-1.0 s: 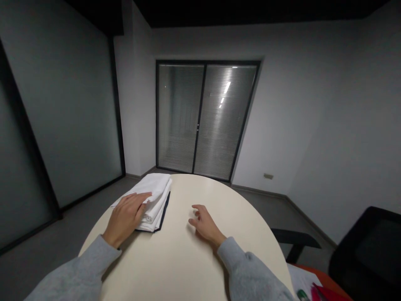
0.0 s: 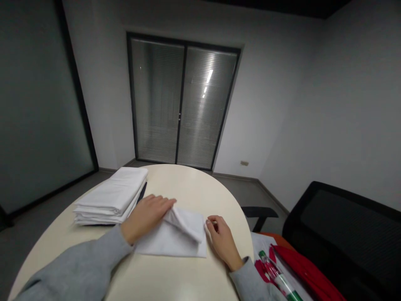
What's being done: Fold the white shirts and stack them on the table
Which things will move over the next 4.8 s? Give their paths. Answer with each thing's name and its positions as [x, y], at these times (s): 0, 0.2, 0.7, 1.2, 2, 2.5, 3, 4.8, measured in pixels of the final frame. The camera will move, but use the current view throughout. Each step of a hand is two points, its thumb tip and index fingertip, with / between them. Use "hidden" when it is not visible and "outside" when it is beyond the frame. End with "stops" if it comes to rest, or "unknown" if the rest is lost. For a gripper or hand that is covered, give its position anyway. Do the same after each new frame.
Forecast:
white button-up shirt: [175, 232] [177, 222] [175, 222] [172, 235] [175, 234] [171, 241] [171, 246] [184, 230]
left hand: [167, 207]/[176, 201] [174, 183]/[180, 173] [176, 203]/[181, 196] [185, 209]/[185, 202] [188, 197]/[187, 188] [123, 291]/[132, 281] [159, 292]/[171, 268] unknown
right hand: [209, 219]/[208, 219] [209, 222]/[206, 220] [188, 244]/[186, 223] [182, 277]/[180, 249] [190, 276]/[193, 233] outside [169, 247]/[165, 235] [180, 251]/[174, 230]

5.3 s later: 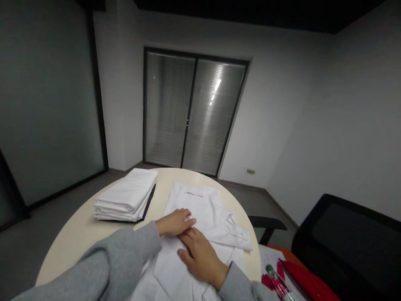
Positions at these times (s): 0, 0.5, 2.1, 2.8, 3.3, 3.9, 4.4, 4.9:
white button-up shirt: [191, 236] [193, 238] [191, 243] [189, 236] [182, 237] [192, 230] [184, 215] [184, 217]
left hand: [195, 222]/[192, 222] [182, 200]/[183, 194] [192, 254]/[197, 259] [190, 202]/[192, 203] unknown
right hand: [180, 254]/[175, 237] [180, 252]/[177, 236] [238, 182]/[234, 183] [212, 209]/[209, 207] [209, 215]/[206, 207] [220, 208]/[220, 204] [188, 191]/[188, 190] [197, 190]/[200, 186]

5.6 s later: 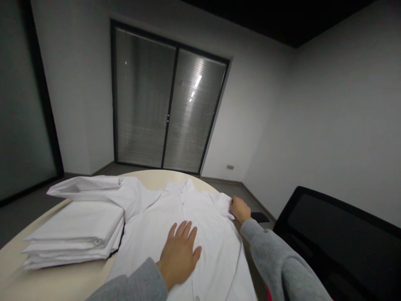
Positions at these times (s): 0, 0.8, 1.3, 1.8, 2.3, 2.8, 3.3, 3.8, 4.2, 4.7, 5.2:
white button-up shirt: [185, 238] [182, 244] [181, 242] [184, 253] [187, 264] [191, 263] [190, 259] [189, 259] [191, 256] [191, 258] [189, 262]
left hand: [200, 246]/[198, 229] [201, 246]/[197, 228] [200, 247]/[197, 229] [165, 196]/[174, 200] [196, 247]/[196, 225] [182, 246]/[186, 227] [174, 224]/[190, 202] [160, 219]/[176, 203] [179, 240]/[189, 228] [176, 255]/[184, 246] [178, 227]/[167, 230]
right hand: [232, 200]/[234, 201] [210, 193]/[215, 191] [212, 180]/[214, 180] [195, 270]/[177, 260] outside outside [222, 233]/[210, 219] [231, 222]/[228, 216] [228, 221]/[224, 216] [229, 218]/[230, 210] [233, 219]/[231, 217]

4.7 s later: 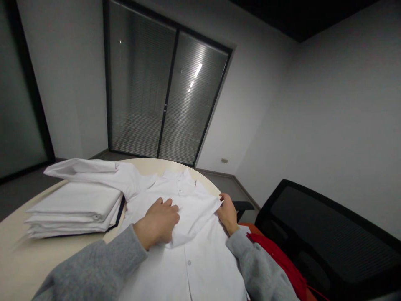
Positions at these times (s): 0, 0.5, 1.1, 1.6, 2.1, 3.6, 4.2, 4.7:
white button-up shirt: [182, 234] [180, 237] [180, 237] [177, 226] [178, 224] [183, 224] [181, 223] [177, 223]
left hand: [169, 230]/[176, 223] [171, 206]/[161, 210] [172, 218]/[168, 218] [184, 239]/[175, 241] [163, 222]/[171, 209] [179, 215]/[180, 205] [179, 219]/[180, 206] [172, 224]/[175, 211]
right hand: [218, 203]/[220, 196] [221, 204]/[220, 203] [222, 199]/[219, 195] [196, 191]/[193, 186] [201, 182]/[203, 177] [225, 203]/[222, 202] [193, 197]/[196, 189] [194, 196]/[197, 188]

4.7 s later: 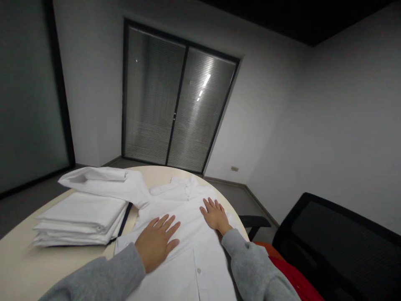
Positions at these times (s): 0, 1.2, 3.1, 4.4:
left hand: [177, 241]/[181, 225] [160, 264]/[161, 257] [144, 278]/[157, 258] [149, 276]/[155, 253]
right hand: [202, 208]/[205, 199] [216, 206]/[214, 201] [231, 217]/[226, 206] [229, 209]/[228, 205]

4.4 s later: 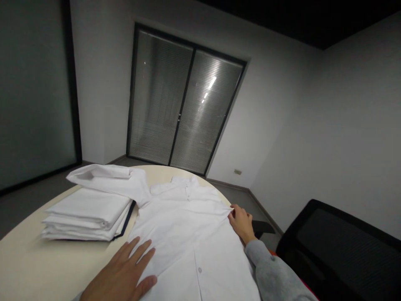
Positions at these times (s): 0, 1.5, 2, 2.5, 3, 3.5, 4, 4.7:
white button-up shirt: [188, 238] [190, 240] [190, 237] [192, 236] [195, 231] [197, 231] [196, 236] [186, 240]
left hand: [149, 276]/[156, 253] [220, 192]/[217, 189] [218, 193]/[215, 190] [218, 193]/[219, 191] [217, 191]/[218, 190] [226, 198]/[225, 198] [221, 207]/[226, 204] [193, 186]/[192, 184]

